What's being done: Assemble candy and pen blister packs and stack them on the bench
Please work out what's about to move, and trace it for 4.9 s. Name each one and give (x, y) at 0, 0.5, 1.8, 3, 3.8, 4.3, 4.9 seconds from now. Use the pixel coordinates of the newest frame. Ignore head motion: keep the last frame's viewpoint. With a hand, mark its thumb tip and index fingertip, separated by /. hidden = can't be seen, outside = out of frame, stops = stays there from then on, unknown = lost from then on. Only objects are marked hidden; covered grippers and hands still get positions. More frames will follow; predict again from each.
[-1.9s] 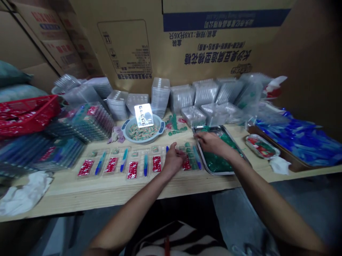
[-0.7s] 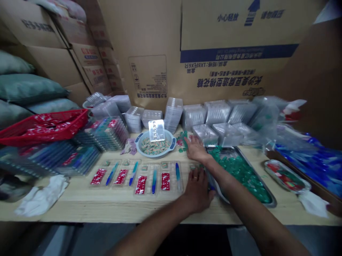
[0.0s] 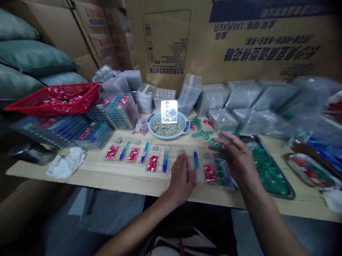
candy and pen blister pack: (158, 161) (158, 161) (158, 161) (159, 159) (161, 158) (163, 158) (165, 160)
green candy strip: (209, 140) (192, 163) (193, 154) (191, 164) stops
green candy strip: (197, 124) (197, 124) (200, 123) (159, 159) (164, 150) (167, 149) (167, 152)
green candy strip: hidden hidden hidden (195, 128) (195, 128) (197, 130) (199, 134)
left hand: (192, 170)/(187, 156) (181, 161)/(181, 153) (198, 174)/(196, 157) (154, 159)/(153, 148) (170, 165)/(167, 152) (173, 165)/(169, 152) (176, 165)/(172, 150)
right hand: (222, 141)/(221, 132) (200, 171)/(199, 160) (196, 130)/(198, 121) (166, 165)/(165, 166) (188, 132)/(188, 125) unknown

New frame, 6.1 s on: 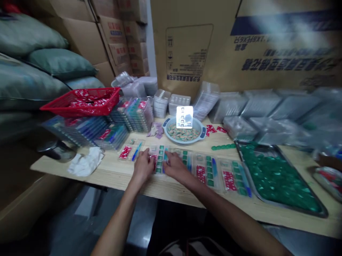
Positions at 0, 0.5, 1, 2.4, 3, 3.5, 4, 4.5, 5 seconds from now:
candy and pen blister pack: (157, 159) (187, 162) (186, 162) (179, 164) (179, 164) (179, 164) hidden hidden hidden
candy and pen blister pack: (130, 151) (130, 151) (130, 151) (131, 152) (138, 154) (181, 162) (177, 163) (183, 168) (206, 164)
green candy strip: (160, 159) (191, 155) (191, 152) (187, 161) (187, 161) hidden hidden hidden hidden
green candy strip: (223, 147) (226, 145) (223, 144) (127, 151) (134, 154) (182, 163) (183, 162) (192, 167) (217, 165)
left hand: (153, 156)/(151, 149) (190, 160)/(188, 150) (196, 163)/(195, 154) (125, 151)/(123, 145) (135, 157)/(132, 151) (174, 165)/(173, 151) (171, 162)/(168, 152) (179, 167)/(174, 157) unknown
right hand: (165, 162)/(165, 153) (219, 152)/(212, 145) (226, 150)/(221, 144) (132, 150)/(133, 153) (141, 159)/(142, 151) (193, 167)/(191, 153) (185, 168)/(188, 154) (195, 176)/(197, 156) (220, 172)/(221, 157)

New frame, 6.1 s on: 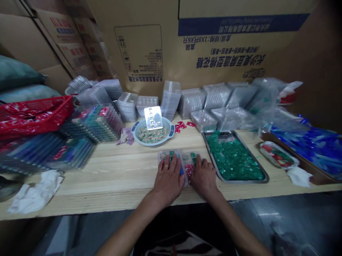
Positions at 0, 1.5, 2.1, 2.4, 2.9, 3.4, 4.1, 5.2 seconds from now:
candy and pen blister pack: (172, 167) (170, 167) (173, 171) (174, 169) (137, 183) (90, 175) (59, 161) (65, 146)
green candy strip: (173, 156) hidden (174, 170) (176, 167) (135, 183) (83, 175) (50, 161) (52, 145)
left hand: (182, 175)/(181, 159) (165, 163)/(158, 153) (159, 162)/(149, 154) unknown
right hand: (196, 167)/(201, 156) (169, 163)/(167, 152) unknown

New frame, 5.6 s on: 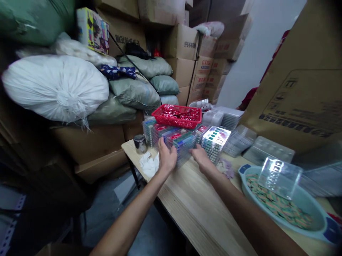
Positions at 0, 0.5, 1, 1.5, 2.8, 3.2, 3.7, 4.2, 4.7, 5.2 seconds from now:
left hand: (175, 143)/(170, 136) (183, 152)/(187, 141) (183, 143)/(185, 141) (199, 151)/(197, 139) (274, 219)/(297, 211) (275, 219)/(300, 213) (278, 220)/(301, 213) outside outside outside
right hand: (189, 148)/(189, 142) (191, 148)/(185, 137) (185, 159)/(183, 154) (216, 194)/(207, 178) outside outside unknown

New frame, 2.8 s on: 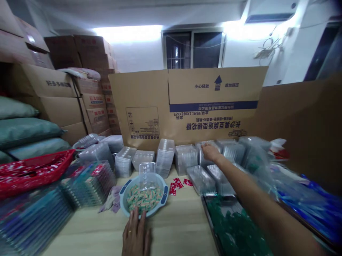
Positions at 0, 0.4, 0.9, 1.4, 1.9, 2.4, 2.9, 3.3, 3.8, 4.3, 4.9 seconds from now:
stack of clear plastic trays: (206, 147) (205, 148) (213, 135) (171, 241) outside outside outside outside outside outside outside
left hand: (144, 229)/(144, 212) (144, 229)/(145, 212) (144, 228)/(145, 212) (155, 234)/(165, 232) (157, 255)/outside (162, 254)/outside outside outside outside outside outside
right hand: (204, 154)/(202, 149) (206, 152)/(204, 152) (215, 127)/(213, 130) (186, 211)/(191, 211) outside/(171, 230) outside/(176, 225) (183, 255)/(190, 221) outside/(182, 226) outside/(181, 229) outside/(196, 222) outside/(213, 219)

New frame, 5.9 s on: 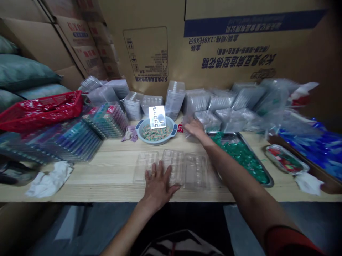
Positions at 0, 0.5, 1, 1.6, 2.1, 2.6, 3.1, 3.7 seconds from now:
clear plastic tray: (147, 167) (151, 161) (151, 161) (151, 161) (151, 161) (151, 161) (151, 161) hidden
clear plastic tray: (173, 167) (172, 161) (177, 156) (143, 161) stops
clear plastic tray: (214, 173) (207, 168) (206, 168) (190, 169) (186, 175) (200, 168) (207, 167) (207, 167)
clear plastic tray: hidden hidden hidden hidden (181, 172) (113, 168) (130, 171) (129, 163)
left hand: (176, 185)/(170, 167) (171, 175)/(170, 165) (179, 168)/(178, 165) (187, 164)/(185, 164) (185, 166)/(184, 170) (113, 161)/(109, 164) (135, 164)/(134, 159) (172, 149)/(173, 150)
right hand: (184, 126)/(189, 117) (190, 167)/(194, 153) (192, 177)/(199, 154) (187, 168)/(187, 151) (183, 174)/(184, 158) (192, 164)/(196, 155) (179, 134)/(187, 126) unknown

